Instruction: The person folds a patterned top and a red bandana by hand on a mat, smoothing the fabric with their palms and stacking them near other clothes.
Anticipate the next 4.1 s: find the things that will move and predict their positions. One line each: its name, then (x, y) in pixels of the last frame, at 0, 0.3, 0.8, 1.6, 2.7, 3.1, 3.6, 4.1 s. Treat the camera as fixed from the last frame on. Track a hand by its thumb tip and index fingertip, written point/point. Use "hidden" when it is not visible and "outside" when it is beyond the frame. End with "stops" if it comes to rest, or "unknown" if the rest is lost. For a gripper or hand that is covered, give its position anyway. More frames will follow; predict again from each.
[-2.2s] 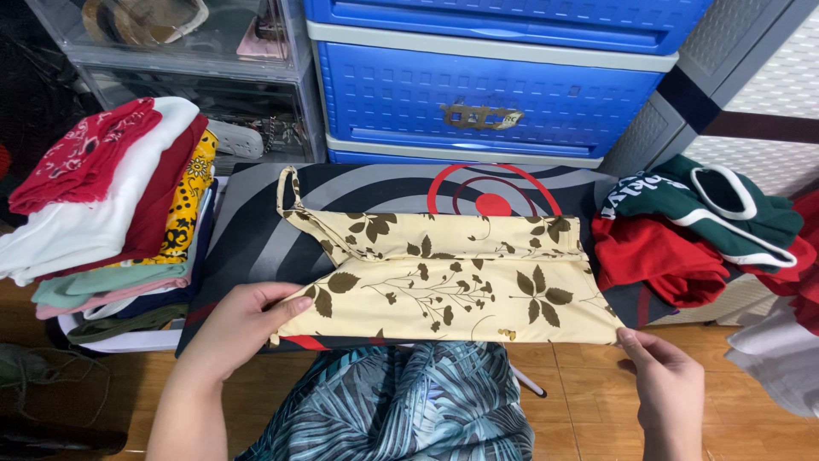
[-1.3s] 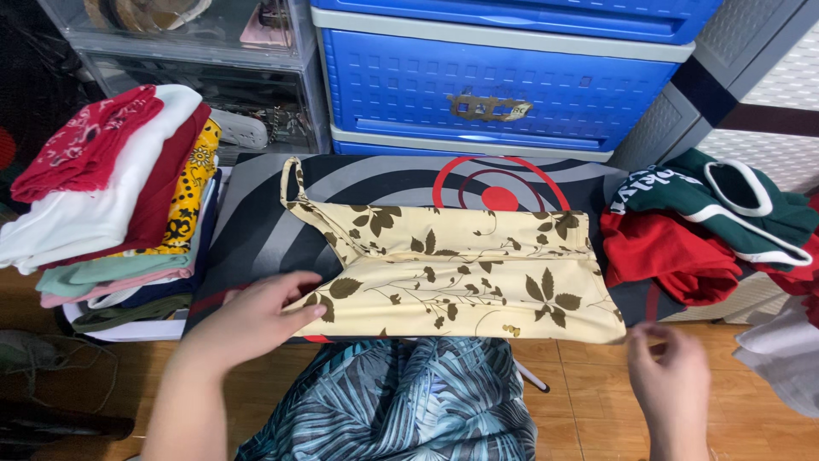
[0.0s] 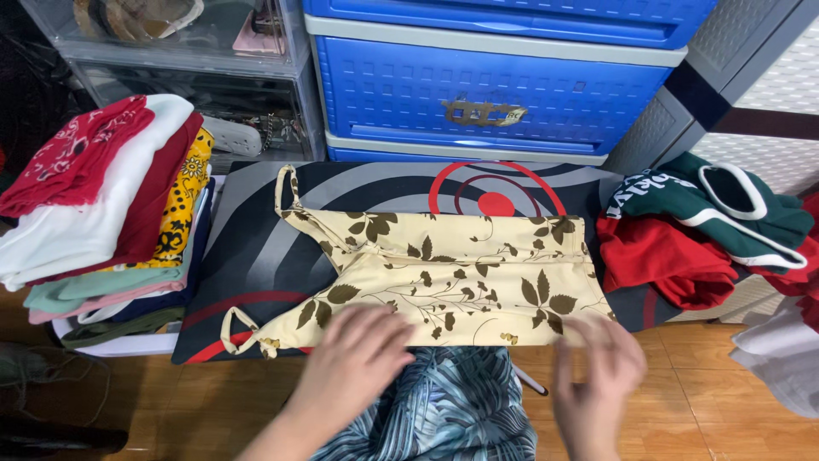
left hand: (410, 361)/(412, 329) (384, 343)/(391, 327) (422, 333)/(438, 308) (436, 326)/(461, 303) (512, 350)/(513, 346) (471, 332)/(476, 290) (448, 306)/(455, 266) (391, 255)/(396, 239)
right hand: (555, 345)/(564, 322) (601, 339)/(605, 334) (524, 332)/(518, 308) (582, 311)/(598, 292) (628, 317)/(630, 312) (521, 330)/(533, 297) (468, 306)/(476, 267) (564, 269)/(565, 257)

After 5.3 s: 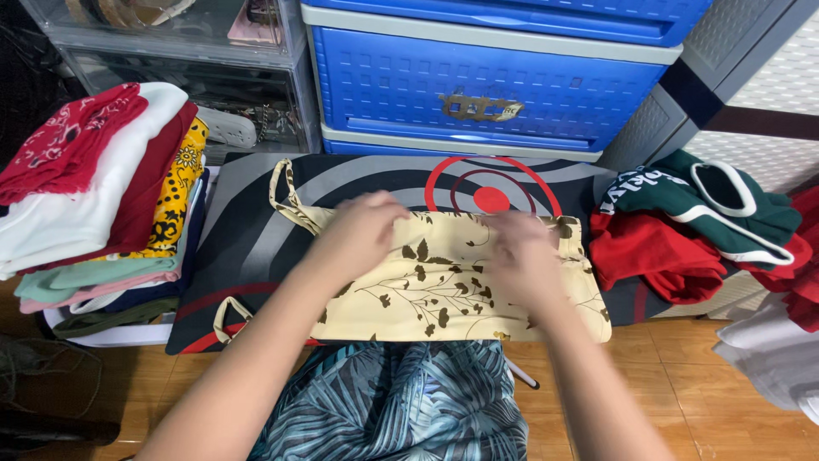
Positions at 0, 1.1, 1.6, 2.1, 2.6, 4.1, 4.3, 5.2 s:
cream leaf-print camisole top: (444, 275) (434, 282) (434, 282) (434, 282) (440, 284) (371, 283) (370, 282) (428, 214)
left hand: (388, 233)/(404, 223) (387, 256)/(393, 222) (376, 262)/(380, 221) (383, 263)/(386, 223) (528, 256)/(540, 227) (330, 244)/(335, 208) (328, 246)/(335, 218) (414, 136)/(410, 128)
right hand: (495, 247)/(484, 223) (520, 238)/(536, 206) (397, 263)/(417, 225) (551, 273)/(573, 241) (592, 325)/(640, 319) (313, 354)/(305, 327) (313, 364)/(299, 340) (495, 207)/(507, 214)

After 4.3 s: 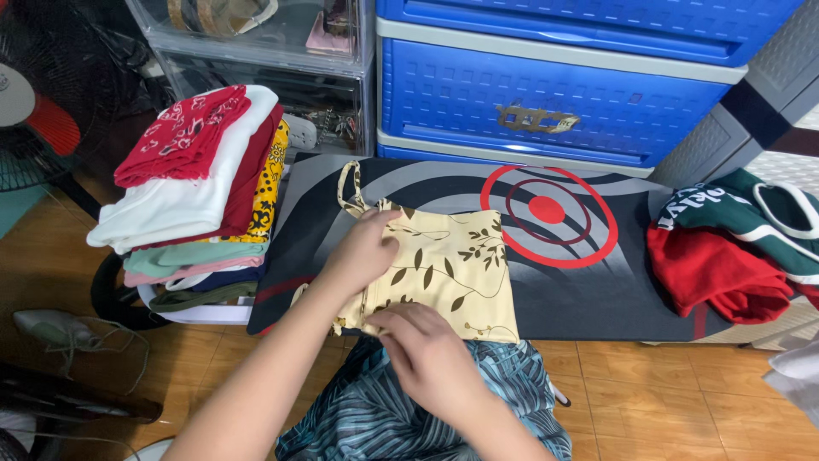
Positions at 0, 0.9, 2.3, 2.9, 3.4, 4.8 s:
cream leaf-print camisole top: (436, 273) (495, 212) (498, 272) (498, 265) stops
left hand: (393, 238)/(400, 212) (480, 137)/(476, 130) (459, 200)/(458, 181) (461, 204)/(460, 184) (454, 232)/(460, 206) (475, 232)/(443, 201)
right hand: (389, 343)/(379, 319) (567, 207)/(578, 214) (569, 225)/(572, 233) (558, 236)/(576, 215) (551, 272)/(565, 252) (511, 269)/(546, 238)

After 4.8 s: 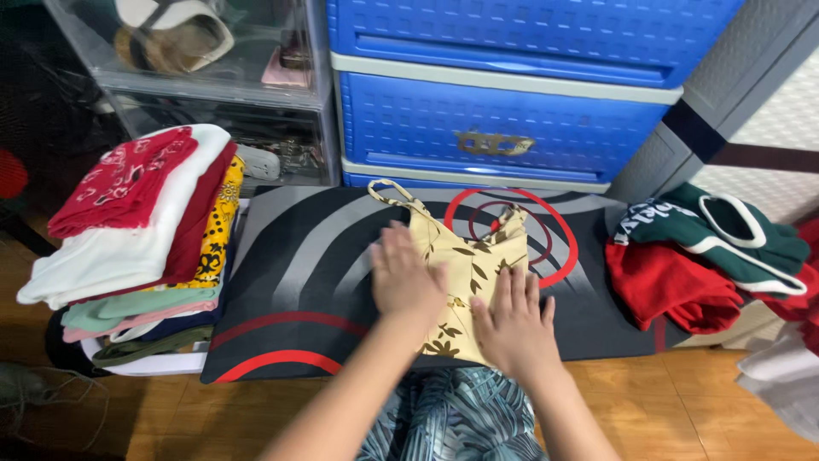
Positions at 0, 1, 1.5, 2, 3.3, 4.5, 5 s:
cream leaf-print camisole top: (458, 292) (458, 292) (458, 292) (458, 292) (482, 221) (465, 272) (465, 272)
left hand: (440, 261)/(407, 231) (448, 251)/(427, 218) (455, 263)/(426, 228) (474, 314)/(451, 268) (413, 243)/(432, 229) (412, 376)/(402, 321) (352, 391)/(389, 359)
right hand: (476, 297)/(510, 264) (464, 307)/(489, 269) (476, 279)/(506, 247) (483, 277)/(512, 244) (537, 268)/(547, 256) (524, 381)/(546, 340) (591, 382)/(568, 356)

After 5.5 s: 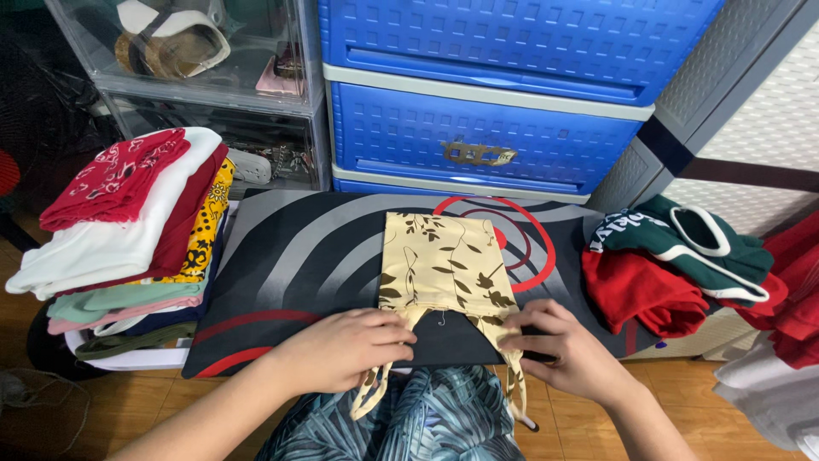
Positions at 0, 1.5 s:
left hand: (369, 375)/(403, 359) (393, 300)/(407, 270)
right hand: (524, 366)/(504, 346) (512, 305)/(503, 283)

